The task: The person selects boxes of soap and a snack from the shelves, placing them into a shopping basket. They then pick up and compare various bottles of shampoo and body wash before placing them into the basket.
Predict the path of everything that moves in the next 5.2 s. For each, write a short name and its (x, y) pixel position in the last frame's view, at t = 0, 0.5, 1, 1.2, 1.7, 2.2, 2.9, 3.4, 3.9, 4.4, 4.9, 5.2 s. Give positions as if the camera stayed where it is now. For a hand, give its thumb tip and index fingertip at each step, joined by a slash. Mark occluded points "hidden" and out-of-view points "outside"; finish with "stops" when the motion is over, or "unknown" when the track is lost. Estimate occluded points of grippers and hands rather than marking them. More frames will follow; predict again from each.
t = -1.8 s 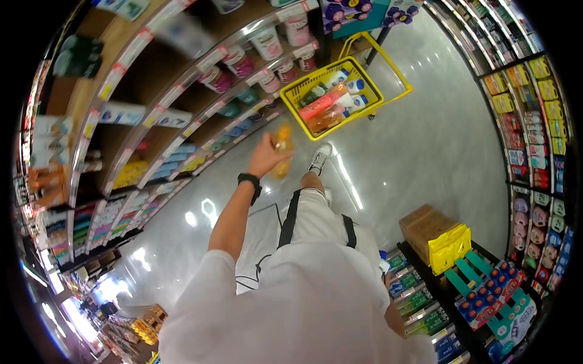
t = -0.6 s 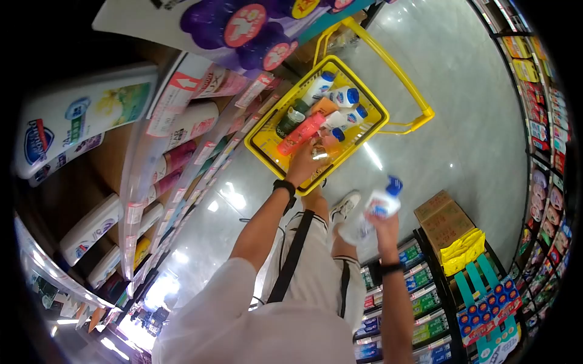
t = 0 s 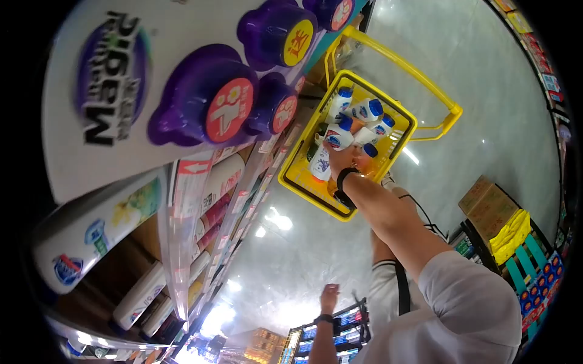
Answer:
white Safeguard bottle with blue cap: (330, 150) (316, 155) stops
magenta and white Lux pump bottle: (202, 229) (202, 229) (202, 229) (202, 229) (202, 229) (202, 229) (213, 226) (237, 235) (301, 294) (333, 323) (335, 327) (318, 316)
pale pink and white Lux pump bottle: (236, 140) (236, 140) (236, 140) (236, 140) (236, 140) (236, 140) (236, 140) (236, 140) (236, 140) (241, 147) (256, 166) (318, 208)
left hand: (335, 283)/(335, 283) (374, 228)/(371, 225) (324, 294)/(323, 293) (315, 299)/(314, 298) (266, 276)/(253, 269) (215, 249)/(194, 243) (199, 204)/(193, 200) (229, 235)/(216, 232) (301, 297)/(283, 294) (338, 325)/(325, 326) (336, 331)/(325, 329) (314, 322)/(303, 318)
right hand: (328, 140)/(342, 138) (324, 186)/(327, 184) (417, 220)/(417, 217) (440, 246)/(438, 245) (433, 263)/(435, 258) (435, 268)/(436, 266) (450, 264)/(448, 263) (449, 231)/(448, 232) (277, 198)/(280, 151) (200, 173)/(197, 150) (213, 204)/(219, 154) (286, 250)/(294, 203)

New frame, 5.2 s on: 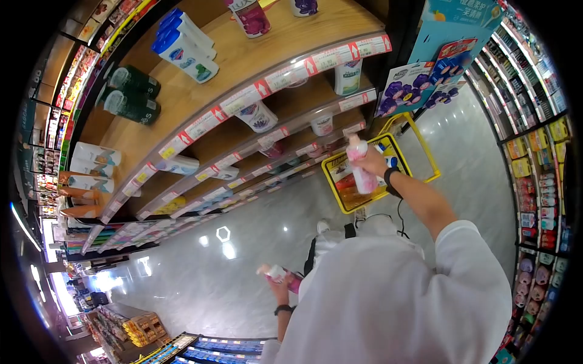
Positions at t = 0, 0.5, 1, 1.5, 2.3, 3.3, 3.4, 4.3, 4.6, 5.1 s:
magenta and white Lux pump bottle: (285, 278) (260, 200) (271, 176) (192, 208) (261, 214) (276, 266) (281, 265) (354, 198) (384, 164) (382, 165)
pale pink and white Lux pump bottle: (363, 166) (343, 185) (351, 188) (347, 183) (341, 191) (409, 172) (409, 165) (432, 139) stops
left hand: (288, 273)/(276, 269) (240, 205)/(247, 191) (244, 194)/(239, 171) (178, 225)/(162, 209) (210, 211)/(240, 203) (301, 258)/(280, 249) (305, 258)/(284, 246) (377, 194)/(367, 177) (402, 167)/(395, 148) (331, 249)/(323, 248)
right hand: (352, 161)/(365, 146) (350, 180)/(337, 160) (358, 169)/(321, 171) (343, 180)/(333, 160) (347, 163)/(308, 170) (411, 165)/(418, 171) (407, 160)/(416, 167) (390, 178)/(384, 176) (404, 146)/(406, 140) (401, 156)/(408, 155)

